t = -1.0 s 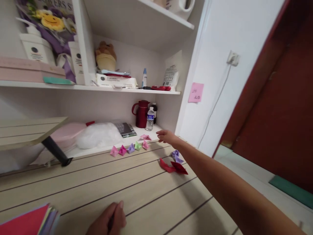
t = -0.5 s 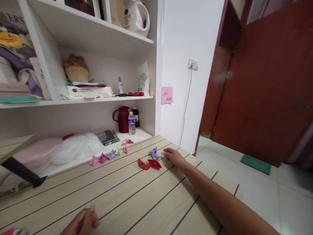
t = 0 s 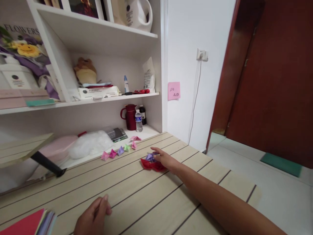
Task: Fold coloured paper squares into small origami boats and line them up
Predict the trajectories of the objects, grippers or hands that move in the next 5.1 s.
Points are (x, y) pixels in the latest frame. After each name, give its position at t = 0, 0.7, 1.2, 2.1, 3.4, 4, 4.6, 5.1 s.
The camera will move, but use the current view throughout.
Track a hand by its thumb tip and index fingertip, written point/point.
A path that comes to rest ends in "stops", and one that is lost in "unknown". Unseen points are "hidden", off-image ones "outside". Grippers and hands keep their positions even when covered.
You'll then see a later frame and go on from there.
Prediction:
purple origami boat: (149, 157) (137, 174) (132, 192) (145, 167) (145, 167) (146, 166) (141, 170) (139, 169)
slim red origami boat: (146, 164) (121, 195) stops
larger red origami boat: (158, 166) (145, 204) (145, 204) (145, 204) (145, 226) (139, 217) stops
left hand: (111, 197)/(109, 215) (104, 199)/(106, 206) (110, 201)/(110, 197) (107, 200)/(109, 200) (110, 203)/(113, 202) stops
right hand: (152, 155)/(150, 150) (136, 166)/(136, 165) (131, 183)/(133, 183) (156, 189)/(149, 185) (152, 217)/(150, 215) (151, 162)/(146, 159) (149, 177)/(146, 165) (143, 174)/(144, 174)

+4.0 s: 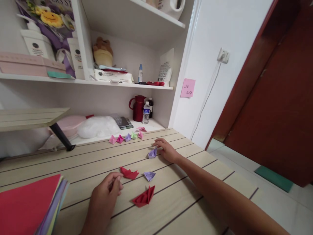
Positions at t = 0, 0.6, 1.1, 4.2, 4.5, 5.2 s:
purple origami boat: (153, 153) (148, 156) (146, 155) (147, 134) stops
right hand: (158, 151)/(154, 147) (156, 163)/(154, 152) (149, 160)/(150, 160) (149, 135)/(150, 134) (150, 135)/(151, 134) (136, 185)/(133, 170)

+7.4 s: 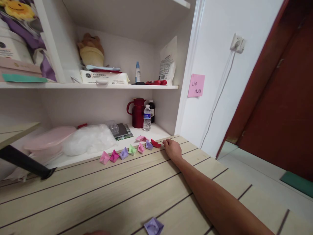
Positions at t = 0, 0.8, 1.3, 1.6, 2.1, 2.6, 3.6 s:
purple origami boat: (154, 227) (154, 227) (154, 227) (154, 227) (152, 226) (169, 174) (173, 157)
right hand: (163, 144)/(165, 142) (164, 143)/(165, 141) (174, 217)/(170, 209) (169, 233)/(161, 213) outside/(156, 234) (174, 177)/(173, 179) outside

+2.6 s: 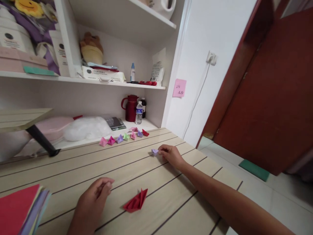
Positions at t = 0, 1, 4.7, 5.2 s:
purple origami boat: (155, 152) (159, 142) stops
larger red origami boat: (136, 201) (139, 202) (151, 132) (150, 133)
right hand: (158, 152)/(157, 154) (148, 204)/(139, 184) (154, 130)/(155, 129) (157, 136)/(157, 135)

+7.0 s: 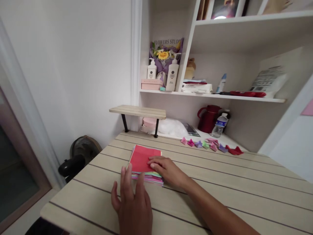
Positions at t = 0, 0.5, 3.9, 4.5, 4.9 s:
red paper square: (145, 159) (145, 157) outside outside outside
right hand: (150, 165)/(146, 168) (151, 166)/(150, 172) outside outside/(278, 209) outside

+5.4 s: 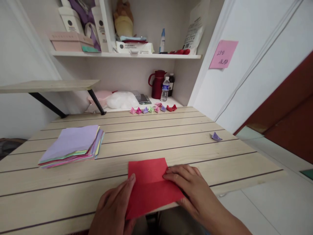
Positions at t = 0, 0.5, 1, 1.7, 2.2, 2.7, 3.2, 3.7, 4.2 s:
red paper square: (152, 185) (149, 168) (146, 165) (146, 167) (156, 187) (154, 187) (150, 186) (149, 185) (155, 188)
left hand: (126, 205)/(134, 179) (130, 175)/(126, 156) (127, 177)/(124, 156) (168, 202)/(156, 175) (151, 217)/(156, 200) (149, 218)/(154, 203) (148, 219)/(154, 203) (149, 216)/(153, 201) (153, 219)/(156, 201)
right hand: (172, 193)/(163, 178) (166, 170)/(162, 156) (166, 168)/(164, 169) (166, 164)/(165, 156) (174, 214)/(161, 187) (173, 185)/(166, 180) (165, 173)/(170, 177) (165, 171)/(165, 170) (174, 173)/(167, 170)

